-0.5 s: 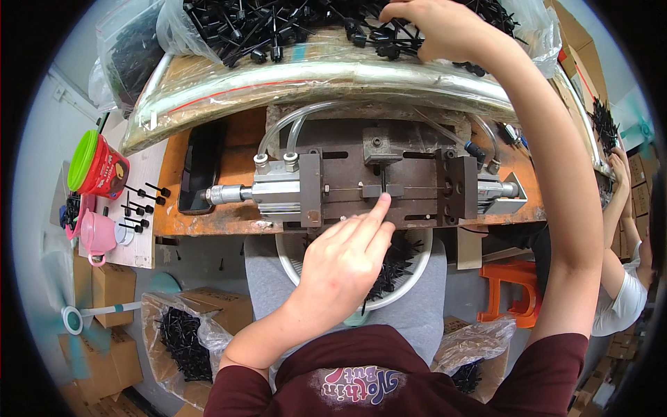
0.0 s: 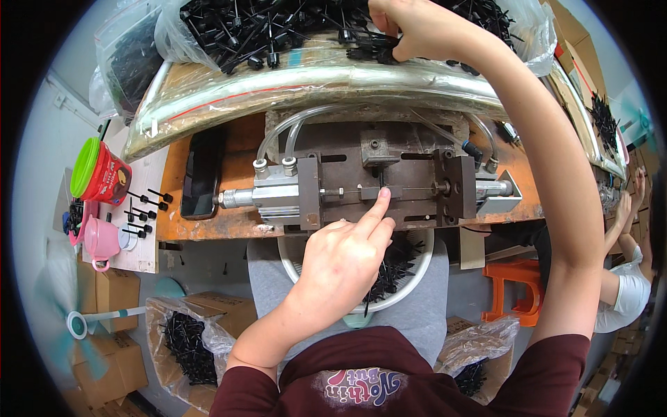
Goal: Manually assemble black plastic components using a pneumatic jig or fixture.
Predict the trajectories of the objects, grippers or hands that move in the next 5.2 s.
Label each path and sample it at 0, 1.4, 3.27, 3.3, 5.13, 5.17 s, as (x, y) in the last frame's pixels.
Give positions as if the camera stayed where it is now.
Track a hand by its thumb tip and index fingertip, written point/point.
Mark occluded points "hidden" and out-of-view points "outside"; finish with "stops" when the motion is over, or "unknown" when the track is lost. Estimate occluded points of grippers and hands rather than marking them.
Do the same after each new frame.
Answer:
bunch of black plastic stems: (381, 48) (436, 234) (500, 234) (500, 234) (440, 270) (440, 271)
left hand: (383, 245)/(384, 230) (391, 273)/(395, 241) (390, 283)/(394, 257) (388, 269)/(390, 245) (418, 301)/(424, 272) (418, 302)/(423, 274)
right hand: (399, 50)/(380, 27) (410, 241)/(410, 237) (500, 228)/(492, 218) (494, 230)/(488, 219) (434, 264)/(438, 240) (431, 265)/(435, 241)

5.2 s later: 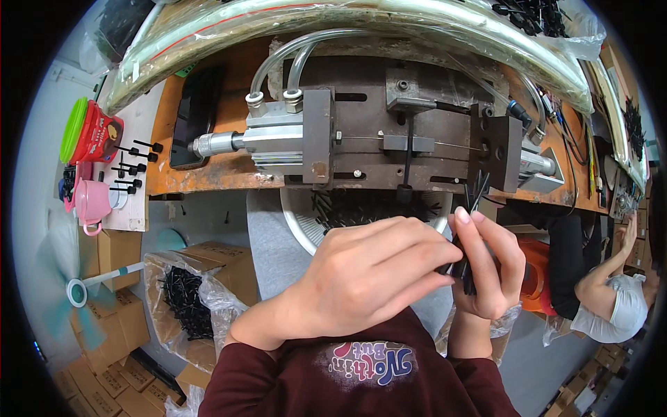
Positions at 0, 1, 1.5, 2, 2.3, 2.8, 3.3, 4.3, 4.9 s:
bunch of black plastic stems: (466, 245) (453, 239) hidden hidden hidden hidden hidden hidden hidden
black plastic stem with knob: hidden hidden (395, 171) (400, 145) (398, 142) hidden hidden hidden hidden
black plastic stem with knob: hidden hidden (498, 246) (473, 208) (457, 187) (407, 142) (404, 131) hidden hidden
black plastic stem with knob: hidden outside outside outside outside outside outside (409, 179) (407, 151)
left hand: (437, 278)/(449, 247) (433, 270)/(449, 235) (393, 217)/(398, 193) (394, 196)/(398, 173) (396, 198)/(396, 178) outside outside (401, 241)/(393, 203) (402, 219)/(403, 199)
right hand: (455, 235)/(466, 209) (443, 244)/(455, 207) (462, 242)/(492, 211) (426, 248)/(479, 224) (428, 232)/(451, 218) (404, 217)/(414, 203) (403, 202)/(412, 195) outside outside

